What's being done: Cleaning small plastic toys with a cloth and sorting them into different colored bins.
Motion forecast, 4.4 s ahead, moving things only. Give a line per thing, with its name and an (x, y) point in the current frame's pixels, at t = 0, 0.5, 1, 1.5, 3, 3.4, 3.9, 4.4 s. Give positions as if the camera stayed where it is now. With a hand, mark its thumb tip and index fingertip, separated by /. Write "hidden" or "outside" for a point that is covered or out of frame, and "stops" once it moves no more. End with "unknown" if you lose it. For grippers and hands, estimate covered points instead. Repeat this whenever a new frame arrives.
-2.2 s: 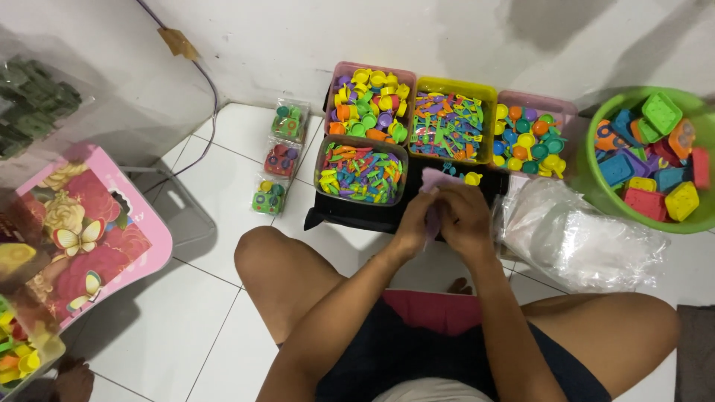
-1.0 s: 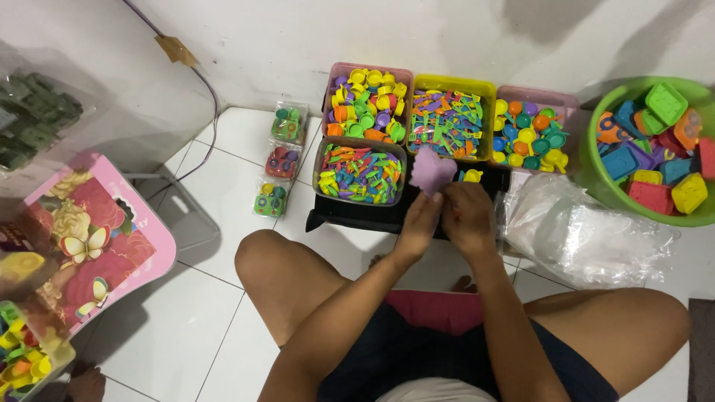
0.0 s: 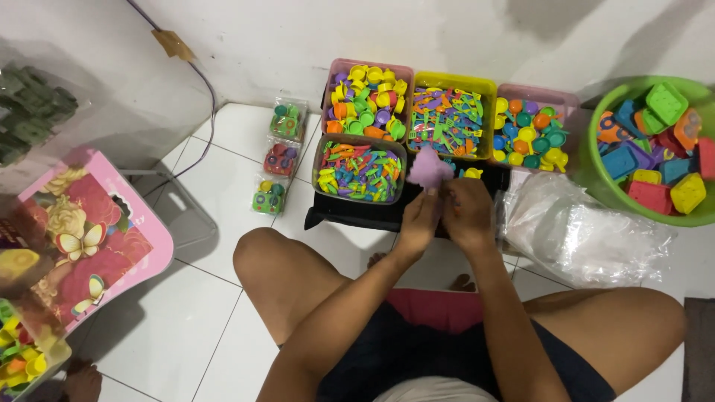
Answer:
purple cloth: (429, 170) (428, 176) (421, 164) (315, 143) (385, 166) (444, 204) (439, 205) (435, 201)
left hand: (429, 193)/(447, 202) (424, 183)/(441, 191) (405, 167)/(419, 174) (270, 148)/(288, 131) (374, 158)/(381, 160) (444, 187)/(449, 194) (436, 204)/(443, 210) (422, 203)/(428, 208)
right hand: (450, 189)/(445, 190) (441, 188)/(434, 191) (441, 187)/(437, 187) (467, 181)/(462, 180) (403, 174)/(404, 174) (445, 217)/(439, 212) stops

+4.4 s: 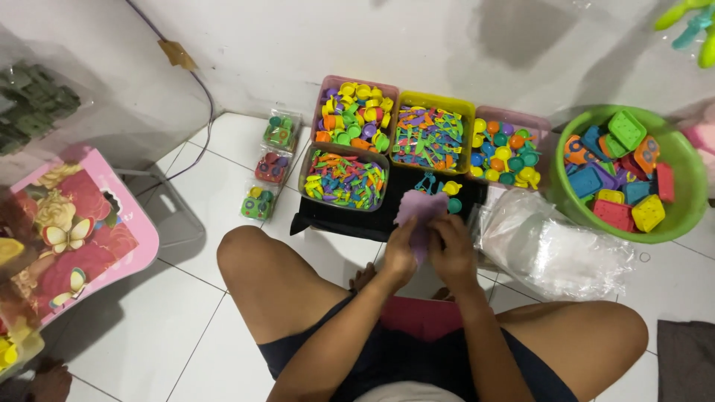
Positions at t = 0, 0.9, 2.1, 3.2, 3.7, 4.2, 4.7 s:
purple cloth: (420, 212) (416, 209) (416, 213) (418, 216) (419, 211) (407, 205) (379, 191)
left hand: (408, 214)/(414, 219) (406, 210)/(416, 210) (406, 207)/(413, 213) (420, 204)/(411, 209) (411, 206)/(416, 210) (396, 203)/(402, 211) (374, 194)/(376, 186)
right hand: (432, 230)/(427, 226) (432, 222)/(424, 217) (418, 229)/(414, 231) (433, 235)/(426, 233) (416, 235)/(412, 236) (418, 225)/(415, 224) (446, 197)/(445, 190)

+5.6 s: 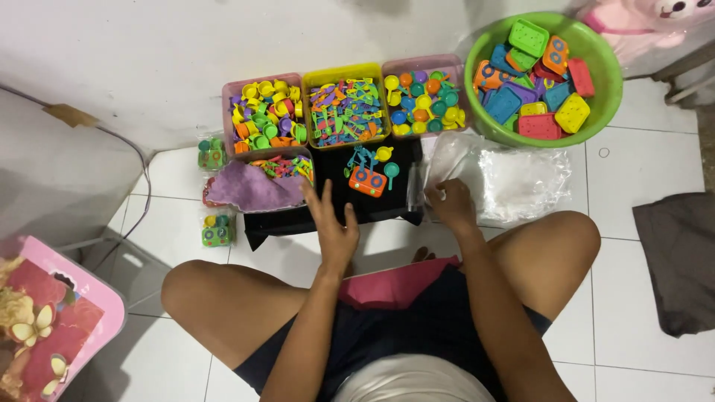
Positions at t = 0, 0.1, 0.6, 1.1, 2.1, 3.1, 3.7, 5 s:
small clear plastic bag: hidden hidden hidden hidden (437, 178) (408, 177) (313, 171) (354, 173)
large pack of clear plastic bags: (498, 176) (498, 176) (498, 176) (498, 176) (466, 177) (477, 178) stops
left hand: (349, 206)/(330, 179) (358, 208)/(342, 181) (373, 214)/(365, 189) (372, 214)/(362, 189) (375, 217)/(367, 194) (351, 188)/(375, 189) (309, 176)/(289, 163) (338, 184)/(342, 169)
right hand: (431, 190)/(440, 188) (432, 191)/(439, 188) (426, 204)/(445, 183) (432, 209)/(429, 203) (480, 173)/(483, 170) (428, 177)/(443, 167) (410, 213)/(421, 181) (355, 190)/(374, 145)

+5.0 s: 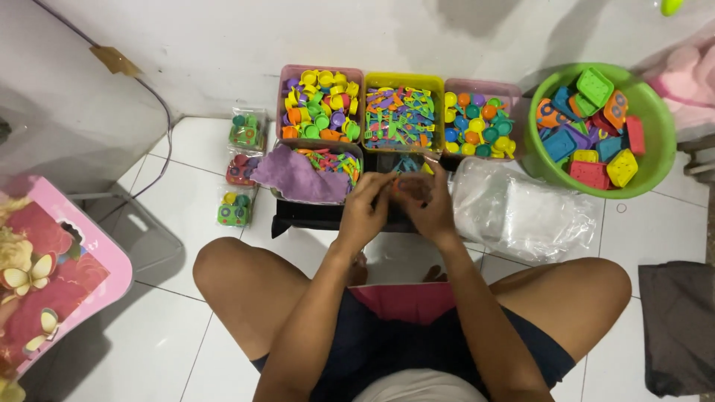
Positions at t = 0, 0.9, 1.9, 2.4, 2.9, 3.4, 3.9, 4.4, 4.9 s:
orange toy stove: (411, 191) (411, 191) (449, 150) (426, 161) (411, 172) (416, 173) (420, 184) (434, 187) (426, 197)
small clear plastic bag: (404, 179) (387, 181) (414, 189) (417, 201) (415, 205) (412, 208) (410, 219) (422, 225) (420, 218)
left hand: (390, 187)/(399, 173) (373, 176)/(371, 169) (397, 192)/(396, 188) (409, 203)/(408, 197) (405, 199)/(405, 196) (408, 197)/(408, 192) (411, 205)/(410, 203) (425, 214)/(421, 204) (416, 229)/(411, 216)
right hand: (396, 195)/(427, 156) (403, 201)/(408, 187) (447, 150)/(463, 131) (423, 156)/(425, 138) (422, 159)/(414, 150) (426, 168)/(424, 157) (432, 179)/(432, 168) (433, 203)/(449, 170) (442, 196)/(446, 183)

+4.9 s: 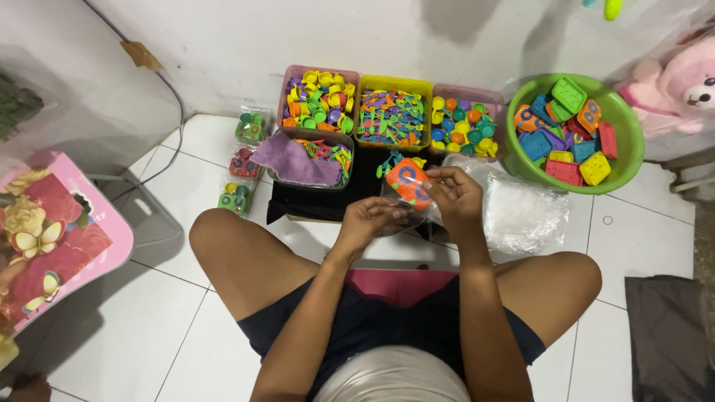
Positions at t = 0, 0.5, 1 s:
orange toy stove: (410, 183) (416, 194) (426, 175)
right hand: (425, 184)/(429, 173) (429, 184)/(427, 178) (438, 181)/(449, 171)

